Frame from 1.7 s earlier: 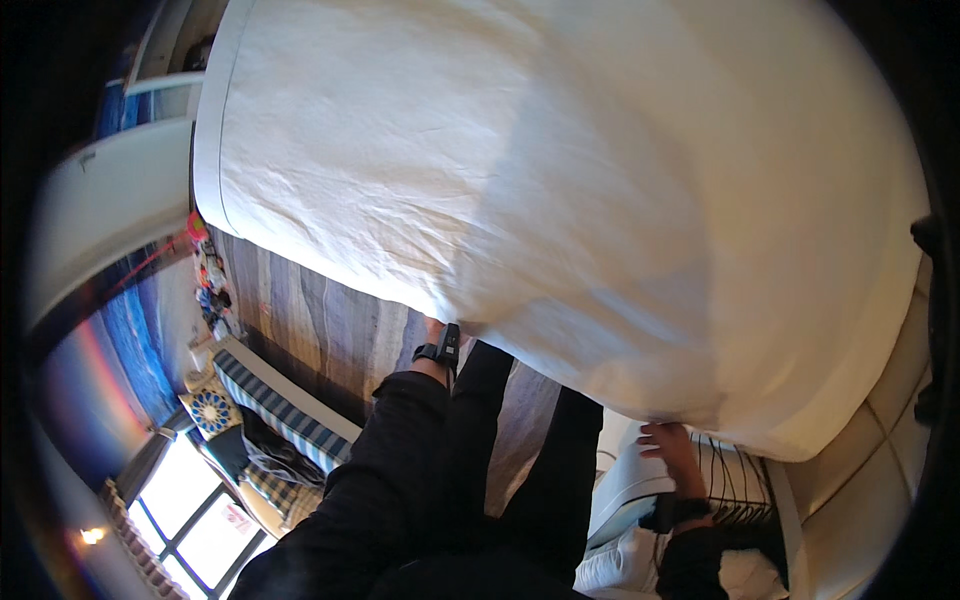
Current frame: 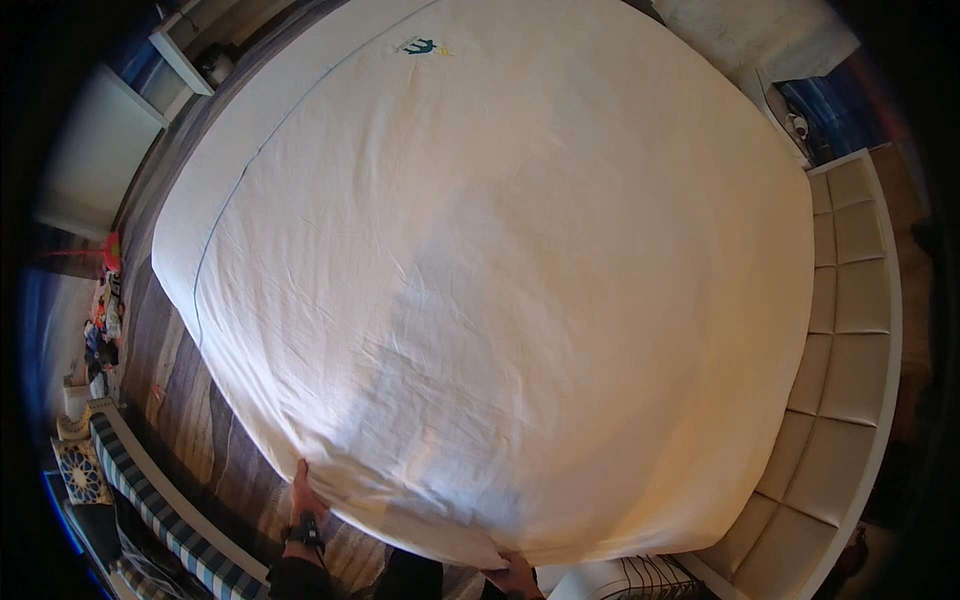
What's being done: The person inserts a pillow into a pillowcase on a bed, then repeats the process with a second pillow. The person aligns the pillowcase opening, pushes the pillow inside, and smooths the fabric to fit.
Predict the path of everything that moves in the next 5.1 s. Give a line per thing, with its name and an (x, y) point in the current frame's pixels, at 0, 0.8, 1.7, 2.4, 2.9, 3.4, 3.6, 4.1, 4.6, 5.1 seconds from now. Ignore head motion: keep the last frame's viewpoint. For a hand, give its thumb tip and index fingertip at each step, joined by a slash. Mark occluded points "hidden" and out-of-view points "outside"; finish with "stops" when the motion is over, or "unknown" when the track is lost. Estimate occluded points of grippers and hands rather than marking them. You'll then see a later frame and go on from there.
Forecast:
white bed sheet: (502, 240) (512, 218) (661, 291) (679, 280) (682, 267) (590, 170) stops
left hand: (302, 457)/(321, 454) (321, 469)/(313, 462) (475, 525)/(475, 506) (507, 557)/(499, 550) (497, 558)/(484, 544) (484, 453)/(482, 457) (463, 383)/(454, 394) (555, 431)/(540, 428) (650, 511)/(639, 494) outside
right hand: (489, 568)/(489, 560) (488, 551)/(494, 556) (670, 535)/(659, 536) (697, 517)/(695, 519) (690, 515)/(703, 518) (534, 526)/(535, 525) (520, 554)/(516, 555) outside outside outside

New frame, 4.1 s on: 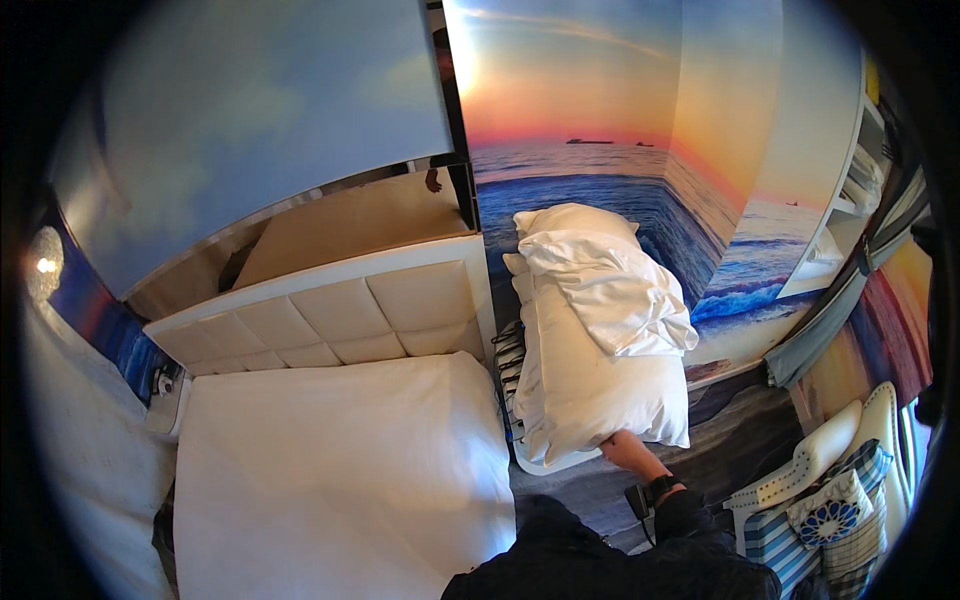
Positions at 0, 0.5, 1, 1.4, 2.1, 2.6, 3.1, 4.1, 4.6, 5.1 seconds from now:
white pillowcase: (618, 292) (608, 291) (605, 306) (591, 375) (581, 385) (561, 388) (527, 483) outside outside outside
white pillow: (593, 367) (593, 367) (593, 367) (592, 287) (576, 296) (573, 272) (506, 317) (348, 567) (293, 536) (293, 536)
left hand: (432, 576)/(439, 579) (419, 544)/(423, 536) (481, 403)/(512, 399) (526, 409)/(535, 405) (563, 430)/(565, 423) unknown
right hand: (600, 443)/(602, 444) (648, 339)/(667, 306) (595, 380)/(580, 365) (655, 309)/(665, 298) (630, 299)/(631, 318) (622, 262)/(604, 271) (554, 368)/(558, 391) (366, 534)/(378, 526) (401, 563)/(402, 558) (379, 554)/(375, 563)

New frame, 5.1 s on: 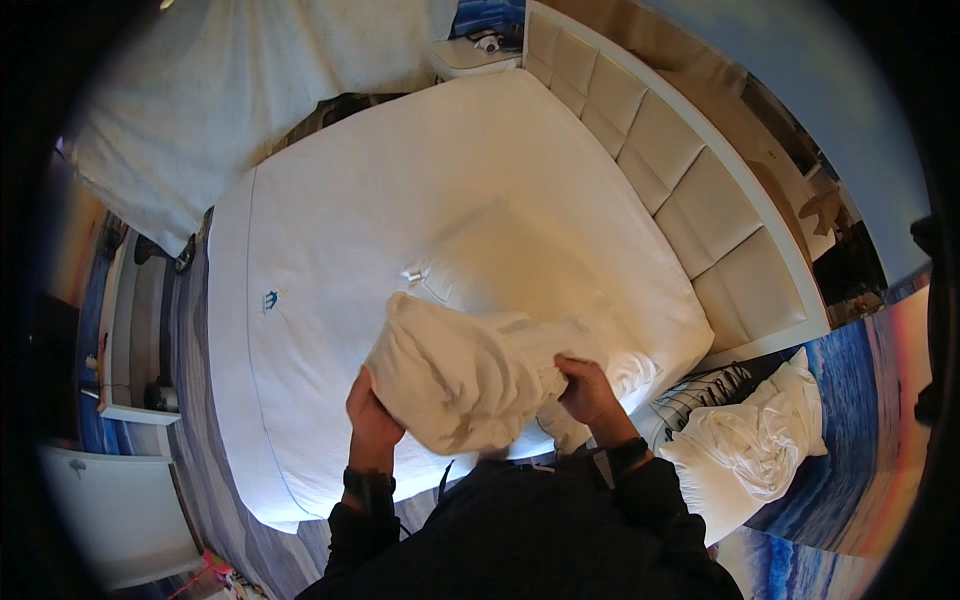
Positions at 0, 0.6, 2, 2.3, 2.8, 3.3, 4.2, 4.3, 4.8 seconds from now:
white pillowcase: (465, 375) (507, 347) (551, 323) (539, 335) (538, 346) (553, 344) (564, 345) (564, 340) (563, 329)
left hand: (363, 366)/(395, 342) (442, 388)/(428, 369) (451, 364)/(467, 357) (454, 345)/(487, 335) (445, 341)/(505, 332) (442, 370)/(457, 356) (475, 370)/(483, 376) (484, 366)/(493, 369) (448, 367)/(454, 352)
right hand: (563, 360)/(548, 358) (617, 319)/(598, 303) (680, 259)/(668, 236) (576, 363)/(563, 367) (560, 369)/(553, 375) (623, 369)/(610, 356) (596, 391)/(609, 372) (582, 377)/(596, 359) (652, 337)/(660, 331)

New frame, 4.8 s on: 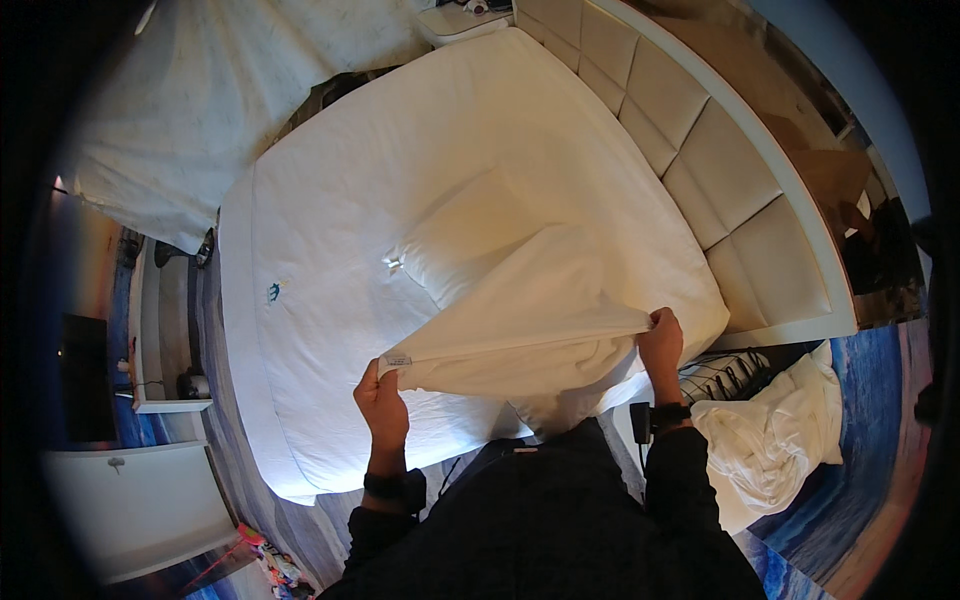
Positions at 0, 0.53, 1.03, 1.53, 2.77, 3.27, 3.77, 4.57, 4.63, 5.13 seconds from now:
white pillowcase: (525, 322) (472, 156) (513, 283) (517, 300) (513, 283) (516, 353) (458, 219) (455, 194) stops
left hand: (393, 370)/(399, 354) (269, 207)/(277, 190) (431, 389)/(436, 398) (464, 393)/(467, 402) (508, 358)/(499, 359) (480, 433)/(481, 434) (342, 240)/(338, 226) (396, 260)/(398, 260) (399, 259)/(401, 259) (419, 260)/(422, 268)
right hand: (643, 324)/(653, 317) (662, 92)/(638, 85) (619, 315)/(615, 316) (625, 322)/(622, 328) (595, 297)/(589, 301) (621, 404)/(620, 400) (561, 137)/(548, 141) (542, 194)/(543, 202) (544, 199)/(543, 205) (550, 201)/(547, 202)

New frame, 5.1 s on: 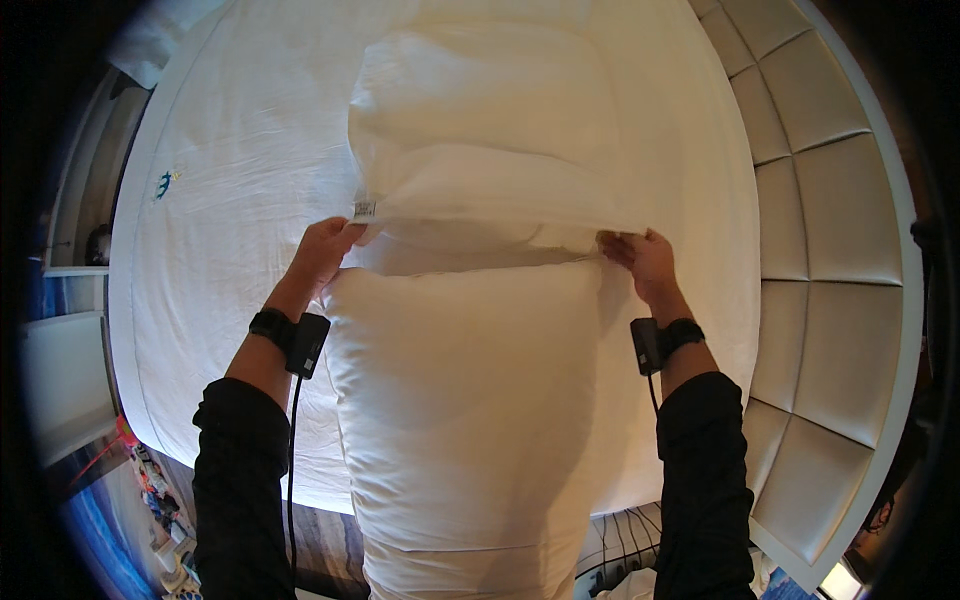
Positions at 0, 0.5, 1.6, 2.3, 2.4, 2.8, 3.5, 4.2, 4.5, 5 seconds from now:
white pillowcase: (483, 142) (484, 152) (470, 154) (449, 155) (447, 154) (436, 161) (443, 163) (449, 173) (447, 181) (460, 175)
white pillow: (465, 435) (465, 435) (465, 435) (474, 434) (477, 435) (479, 445) (472, 446) (500, 444) (493, 445) (477, 448)
left hand: (360, 222)/(362, 237) (359, 266)/(362, 266) (326, 288)/(344, 288) (348, 291)/(347, 299) (347, 286)/(345, 296) (338, 261)/(329, 274) (362, 322)/(349, 315) (402, 316)/(401, 301) (398, 359)/(396, 350) (369, 347)/(366, 345)
right hand: (625, 228)/(618, 224) (604, 252)/(597, 272) (596, 280)/(606, 288) (373, 342)/(383, 295) (380, 342)/(385, 298) (404, 350)/(380, 306) (422, 339)/(401, 308) (515, 377)/(495, 346) (518, 378)/(501, 347) (409, 383)/(406, 322)

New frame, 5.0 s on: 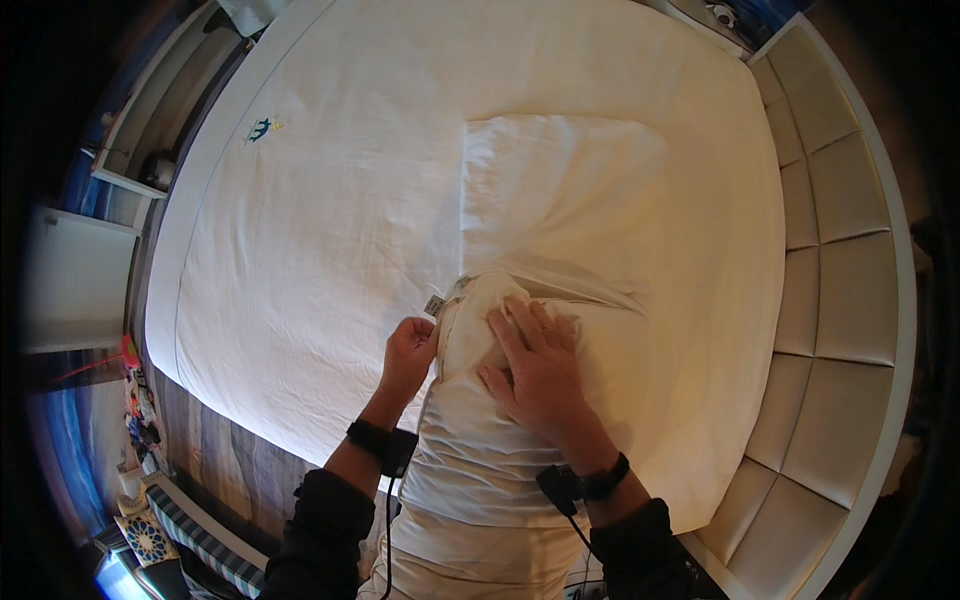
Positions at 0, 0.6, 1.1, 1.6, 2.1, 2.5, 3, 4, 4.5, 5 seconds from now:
white pillowcase: (555, 210) (551, 214) (543, 226) (573, 227) (574, 215) (586, 232) (564, 223) (529, 247) stops
white pillow: (487, 457) (476, 457) (485, 467) (516, 447) (495, 462) (483, 464) (472, 473) (488, 446) (488, 432) (492, 430)
left hand: (440, 334)/(435, 332) (448, 327)/(440, 326) (440, 380)/(429, 371) (534, 311)/(540, 291) (590, 294)/(586, 284) (612, 339)/(614, 332) (594, 356)/(585, 352) (432, 303)/(432, 294) (407, 297)/(413, 294) (418, 332)/(431, 326)
right hand: (491, 365)/(503, 315) (471, 347)/(476, 308) (469, 346)/(471, 308) (610, 337)/(622, 340) (553, 350)/(588, 330) (555, 339)/(567, 321) (517, 350)/(519, 337) (592, 348)/(614, 333) (602, 366)/(614, 353) (607, 360)/(594, 355)

